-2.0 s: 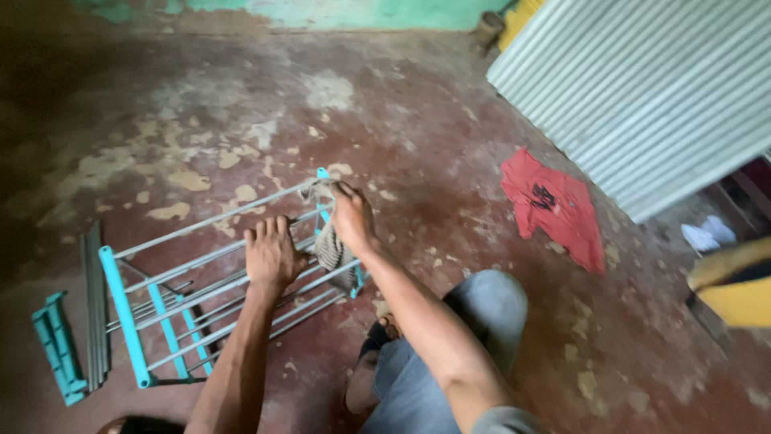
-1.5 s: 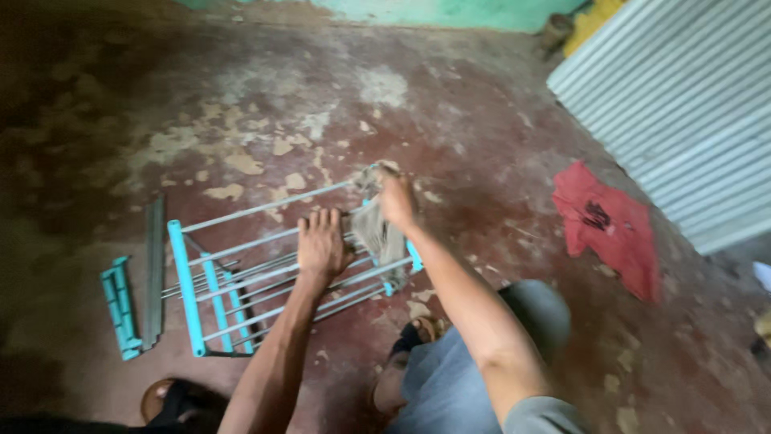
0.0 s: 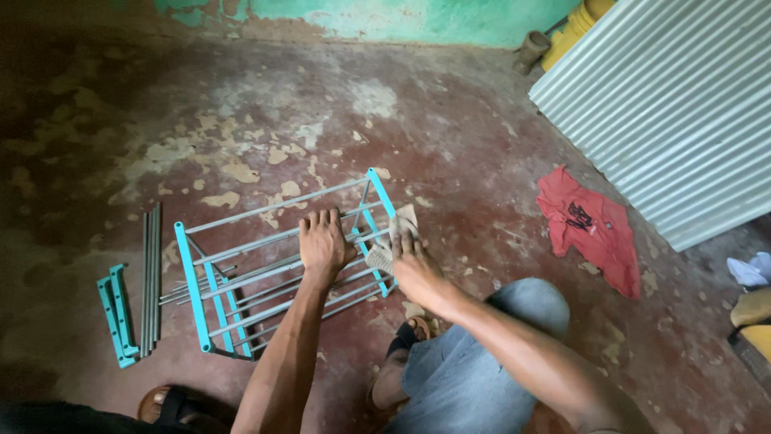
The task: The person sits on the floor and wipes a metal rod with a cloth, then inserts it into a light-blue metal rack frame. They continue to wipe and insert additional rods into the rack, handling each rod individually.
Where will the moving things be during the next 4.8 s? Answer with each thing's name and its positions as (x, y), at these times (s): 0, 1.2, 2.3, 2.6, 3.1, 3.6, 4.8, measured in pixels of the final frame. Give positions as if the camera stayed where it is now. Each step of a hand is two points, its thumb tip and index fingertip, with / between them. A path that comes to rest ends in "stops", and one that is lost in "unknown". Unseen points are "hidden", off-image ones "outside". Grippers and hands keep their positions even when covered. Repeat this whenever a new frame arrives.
light-blue metal rack frame: (287, 265) (295, 261) (328, 254) (330, 257) (316, 259) (319, 264) (337, 213)
beige knitted cloth: (392, 239) (350, 281) (197, 329) (196, 301) (206, 196) (379, 230) (361, 189)
left hand: (352, 243)/(335, 209) (265, 233)/(262, 230) (210, 300)/(223, 290) (223, 293)/(230, 292) (208, 287)/(226, 286) (185, 287)/(196, 283) (266, 241)/(247, 215)
right hand: (413, 269)/(402, 234) (381, 279)/(373, 270) (201, 330)/(191, 313) (185, 283)/(181, 277) (215, 183)/(234, 164) (381, 210)/(401, 197) (361, 170)/(367, 163)

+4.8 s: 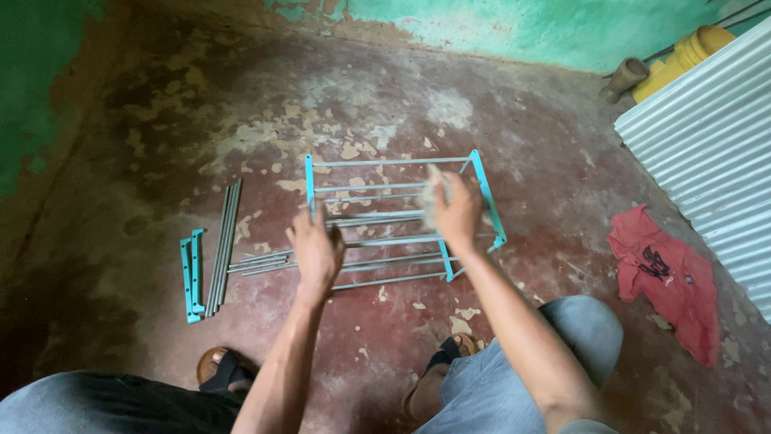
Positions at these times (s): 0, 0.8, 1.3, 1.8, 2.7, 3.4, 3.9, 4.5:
light-blue metal rack frame: (400, 217) (412, 224) stops
beige knitted cloth: (434, 199) (346, 193) (348, 204) stops
left hand: (333, 234)/(319, 206) (372, 258)/(353, 240) (268, 261)/(262, 251) (255, 300)/(233, 294) (270, 301)/(246, 273) (266, 292)/(251, 266) (256, 286)/(258, 277) (263, 292)/(252, 275)
right hand: (438, 181)/(445, 174) (353, 215)/(362, 167) (328, 238)/(327, 216) (292, 320)/(289, 284) (286, 284)/(300, 255) (287, 296)/(303, 261) (293, 297)/(295, 264) (298, 297)/(304, 262)

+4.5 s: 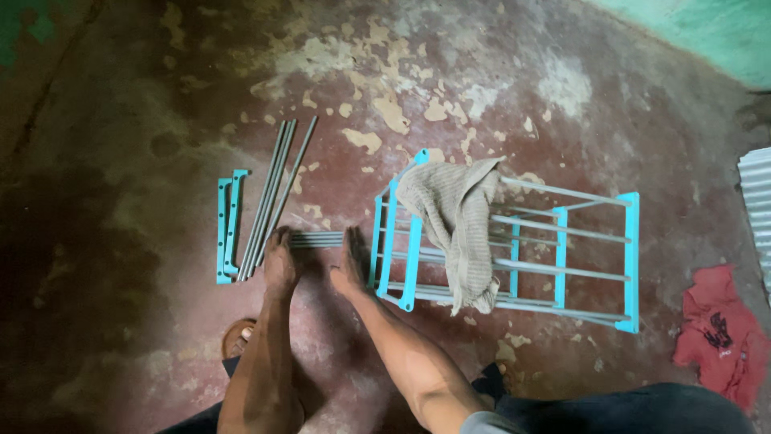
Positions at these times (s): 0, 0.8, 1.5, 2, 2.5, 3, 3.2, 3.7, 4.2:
light-blue metal rack frame: (506, 244) (506, 244) (506, 244) (506, 244) (503, 251) (501, 267) (496, 265) (508, 263) (510, 270)
beige knitted cloth: (458, 217) (458, 217) (458, 217) (458, 217) (492, 280) (504, 297) (570, 330) outside outside
bunch of long metal rods: (272, 198) (280, 191) (283, 204) (293, 322) stops
left hand: (298, 254)/(290, 230) (265, 245)/(264, 238) (261, 251)/(253, 245) (289, 249)/(289, 252) (404, 250)/(397, 248) (409, 283)/(401, 306) (404, 283)/(398, 305) (374, 270)/(394, 265) (394, 295)/(402, 289)
right hand: (333, 267)/(349, 230) (352, 329)/(358, 286) (352, 336)/(338, 314) (312, 375)/(318, 374) (467, 308)/(495, 279) (544, 258)/(548, 252) (585, 277)/(597, 271) (416, 321)/(422, 304) (424, 320)/(421, 308)

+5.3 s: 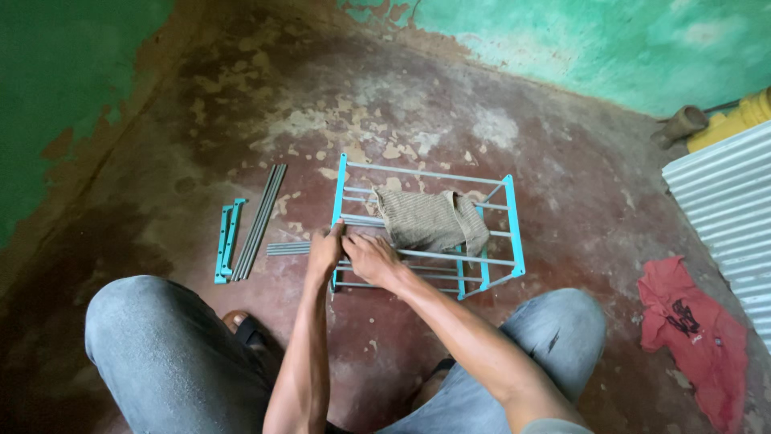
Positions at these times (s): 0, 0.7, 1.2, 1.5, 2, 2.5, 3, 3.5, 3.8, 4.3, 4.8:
left hand: (339, 223)/(344, 237) (338, 226)/(341, 242) (340, 231)/(346, 243) (339, 232)/(346, 240) (329, 223)/(333, 241) (329, 224)/(328, 246) (329, 229)/(327, 252) (331, 225)/(333, 243) (329, 224)/(330, 248) stops
right hand: (353, 250)/(344, 241) (349, 251)/(347, 250) (355, 255)/(354, 255) (347, 254)/(348, 255) (345, 254)/(349, 249) (349, 253)/(350, 256) (336, 258)/(354, 264) (343, 260)/(338, 249) (342, 262)/(338, 255) (337, 263)/(341, 262) (338, 264)/(340, 261)

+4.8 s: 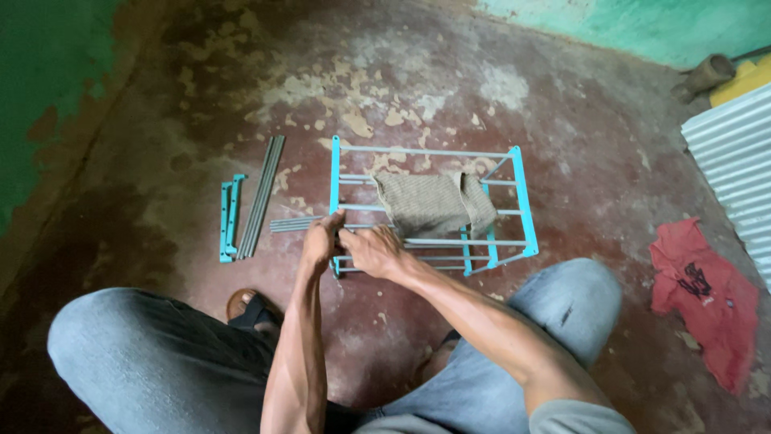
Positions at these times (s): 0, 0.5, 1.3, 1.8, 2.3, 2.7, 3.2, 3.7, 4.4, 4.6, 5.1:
light-blue metal rack frame: (430, 207) (423, 197) (419, 200) (418, 201) (414, 198) (405, 188) (412, 203) (418, 204) (414, 196) (411, 188) (406, 194)
left hand: (338, 208)/(339, 227) (333, 207)/(332, 228) (321, 211)/(335, 235) (320, 209)/(332, 231) (314, 198)/(326, 214) (289, 179)/(310, 192) (323, 170)/(295, 158) (324, 187)/(328, 178) (392, 213)/(380, 188) (381, 192)/(377, 169) (361, 188)/(366, 176)
right hand: (347, 244)/(349, 240) (351, 246)/(349, 242) (344, 228)/(349, 225) (450, 176)/(454, 174) (515, 201)/(513, 193) (486, 227)/(487, 221) (464, 263)/(465, 260) (437, 250)/(438, 253) (492, 196)/(491, 197) (485, 201)/(483, 202) (460, 217)/(457, 215)

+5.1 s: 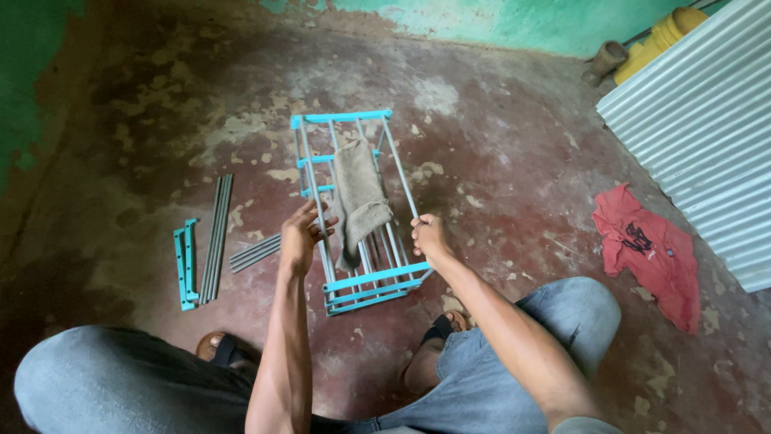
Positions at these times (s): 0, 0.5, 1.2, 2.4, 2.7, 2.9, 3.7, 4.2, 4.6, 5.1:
light-blue metal rack frame: (358, 211) (357, 205) (356, 198) (354, 198) (351, 199) (351, 197) (358, 198) stops
left hand: (312, 213)/(317, 201) (317, 223)/(318, 211) (314, 235)/(326, 237) (314, 204)/(321, 229) (310, 206)/(312, 228) (308, 206)/(315, 226) (345, 226)/(334, 240) (334, 220)/(329, 229) (348, 226)/(333, 226) (341, 236)/(328, 234)
right hand: (416, 224)/(413, 223) (412, 217)/(408, 218) (307, 276)/(314, 256) (330, 281)/(318, 279) (318, 283)/(311, 277) (314, 283)/(310, 277) (322, 275)/(318, 277) (320, 277)/(314, 272) (331, 279)/(322, 275) (315, 278)/(317, 274)

